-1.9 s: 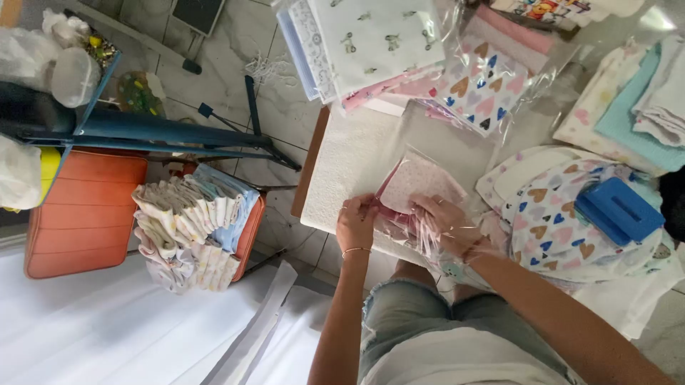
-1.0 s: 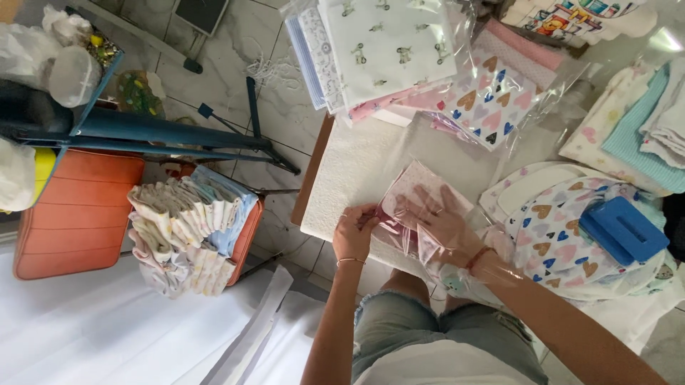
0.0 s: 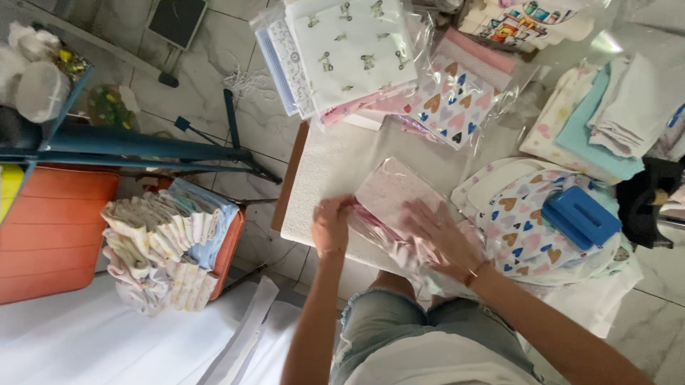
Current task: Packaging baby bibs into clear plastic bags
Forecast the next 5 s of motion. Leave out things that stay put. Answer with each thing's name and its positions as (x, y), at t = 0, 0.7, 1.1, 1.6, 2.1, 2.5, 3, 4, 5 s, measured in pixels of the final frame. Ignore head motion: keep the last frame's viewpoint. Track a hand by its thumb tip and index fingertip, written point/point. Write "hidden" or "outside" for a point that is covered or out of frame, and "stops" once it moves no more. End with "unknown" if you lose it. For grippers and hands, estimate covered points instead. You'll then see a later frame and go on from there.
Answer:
clear bag of pink folded cloths: (395, 203) (386, 196) (383, 198) (381, 198) (387, 198) (390, 200) (387, 196) (387, 197) (385, 204)
left hand: (353, 205)/(351, 195) (389, 282)/(391, 243) (384, 267)/(397, 253) (365, 254)/(367, 247) (356, 232)/(357, 237) (362, 232)/(357, 238) (363, 230)/(360, 240) (362, 231)/(357, 240) (361, 231)/(354, 237)
right hand: (412, 257)/(397, 221) (460, 274)/(451, 259) (439, 265)/(420, 242) (436, 246)/(422, 230) (428, 212)/(431, 215) (468, 219)/(471, 205) (680, 241)/(682, 238) (627, 256)/(626, 265) (389, 209)/(379, 196)

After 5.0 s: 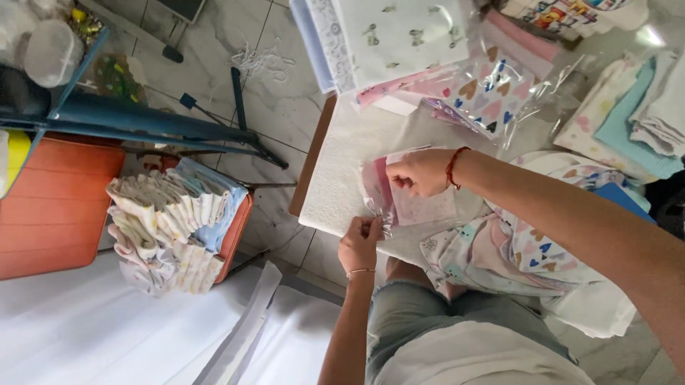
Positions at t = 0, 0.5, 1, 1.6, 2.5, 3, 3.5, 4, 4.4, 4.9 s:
clear bag of pink folded cloths: (407, 192) (405, 195) (419, 187) (476, 252) (463, 244) (462, 248) (458, 252) (438, 252) (434, 253) (427, 238)
blue hole punch: (621, 200) (621, 200) (621, 200) (621, 200) (560, 192) (495, 206) (488, 210) (475, 207) (469, 208) (504, 182)
left hand: (381, 219)/(373, 226) (381, 220)/(371, 227) (392, 241)/(391, 231) (463, 252)/(460, 254) (457, 218)/(453, 213) (459, 219)/(450, 214) (455, 219)/(451, 214) (433, 229)/(433, 213) (434, 220)/(432, 204) (410, 200)/(411, 192)
right hand: (413, 197)/(404, 184) (409, 186)/(401, 170) (463, 220)/(477, 214) (580, 205)/(584, 193) (543, 213)/(547, 163) (493, 224)/(474, 183) (489, 228)/(469, 191) (478, 226)/(458, 187) (469, 227)/(450, 191) (501, 178)/(492, 153)

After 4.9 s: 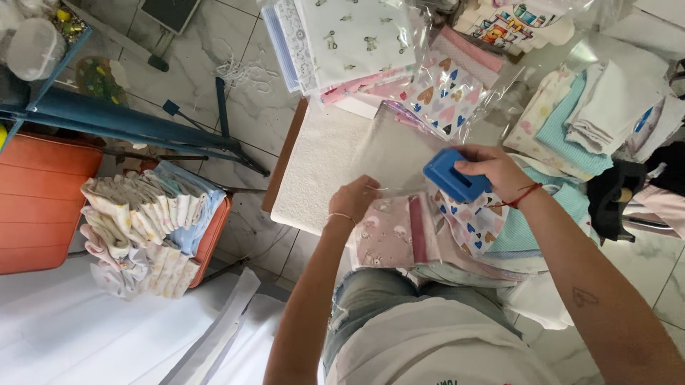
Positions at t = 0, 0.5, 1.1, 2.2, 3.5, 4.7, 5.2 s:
clear bag of pink folded cloths: (393, 231) (388, 227) (392, 226) (391, 223) (393, 228) (415, 207) (459, 80)
blue hole punch: (457, 175) (450, 169) (451, 167) (378, 170) (389, 191) (421, 161) (421, 161)
left hand: (377, 195)/(378, 188) (353, 191)/(355, 186) (367, 213)/(346, 185) (360, 188)/(354, 187) (374, 207)/(363, 196) (394, 192)/(381, 170) (407, 238)/(409, 220)
right hand: (454, 171)/(447, 150) (446, 161)/(456, 146) (422, 188)/(422, 167) (384, 180)/(367, 159) (390, 212)/(377, 183) (443, 202)/(441, 196) (505, 125)/(521, 110)

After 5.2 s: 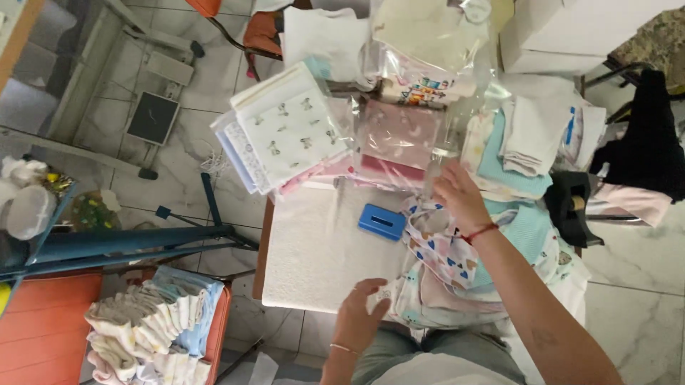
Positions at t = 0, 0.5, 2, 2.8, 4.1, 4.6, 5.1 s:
blue hole punch: (381, 221) (383, 213) (362, 210) stops
heart-print bib: (439, 241) (439, 241) (445, 232) (447, 229) hidden hidden (438, 237)
stack of white, teal and patterned cloths: (514, 144) (514, 144) (524, 149) (526, 148) (469, 250) (463, 247) (382, 118)
left hand: (384, 299)/(382, 281) (374, 218)/(384, 204) (486, 303)/(468, 263) (493, 299)/(472, 261) (447, 273)/(423, 244) (423, 277)/(428, 253) (380, 132)/(323, 111)
right hand: (435, 180)/(449, 161) (552, 261)/(549, 247) (555, 133)/(546, 132) (550, 142)/(542, 129) (497, 244)/(489, 215) (492, 249)/(483, 226) (441, 130)/(432, 120)

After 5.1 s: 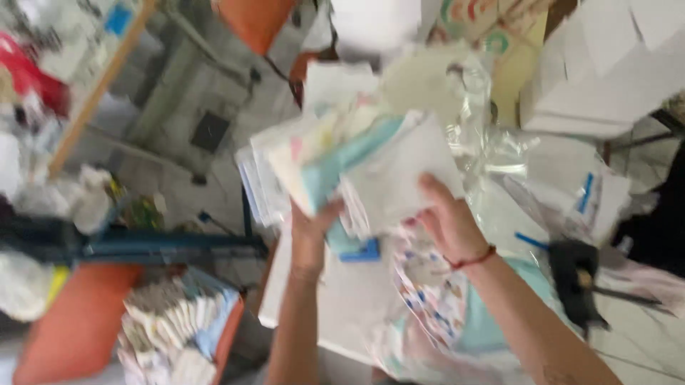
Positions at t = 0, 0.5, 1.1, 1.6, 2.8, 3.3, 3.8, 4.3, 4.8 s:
stack of white, teal and patterned cloths: (369, 171) (360, 79) (356, 75) (356, 82) stops
cream bib in clear bag: (437, 86) (437, 86) (487, 77) (508, 111) stops
empty clear plastic bag: hidden hidden hidden hidden (519, 196) (508, 203) (515, 201) (535, 183) (534, 210)
left hand: (344, 192)/(308, 165) (329, 64)/(319, 53) (320, 70)/(311, 53) (350, 172)/(355, 151) (371, 300)/(384, 298) (410, 347)/(419, 324) (398, 302)/(392, 302) (398, 298)/(386, 300) (397, 300)/(386, 300)
right hand: (417, 191)/(417, 177) (368, 101)/(374, 101) (455, 96)/(474, 75) (503, 223)/(499, 220) (523, 203)/(533, 194) (517, 216)/(508, 208) (546, 209)/(545, 202) (553, 211)/(567, 208) (581, 215)/(588, 219)

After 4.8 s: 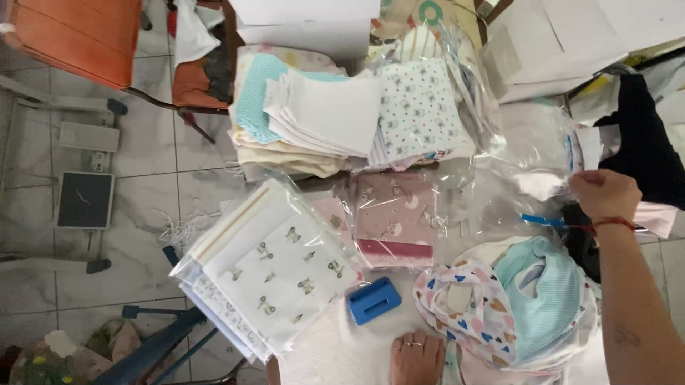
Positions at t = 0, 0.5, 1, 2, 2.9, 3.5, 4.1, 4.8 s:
empty clear plastic bag: (524, 182) outside outside (467, 374) (399, 338) (393, 353) (409, 356) (430, 378)
left hand: (444, 340)/(432, 345) (402, 349)/(420, 328) outside outside (479, 374)/(458, 378) outside (474, 381)/(466, 381) outside
right hand: (574, 176)/(579, 177) outside outside (534, 344)/(506, 326) (455, 359)/(455, 333) (462, 346)/(458, 332) outside/(473, 337) outside/(468, 376)

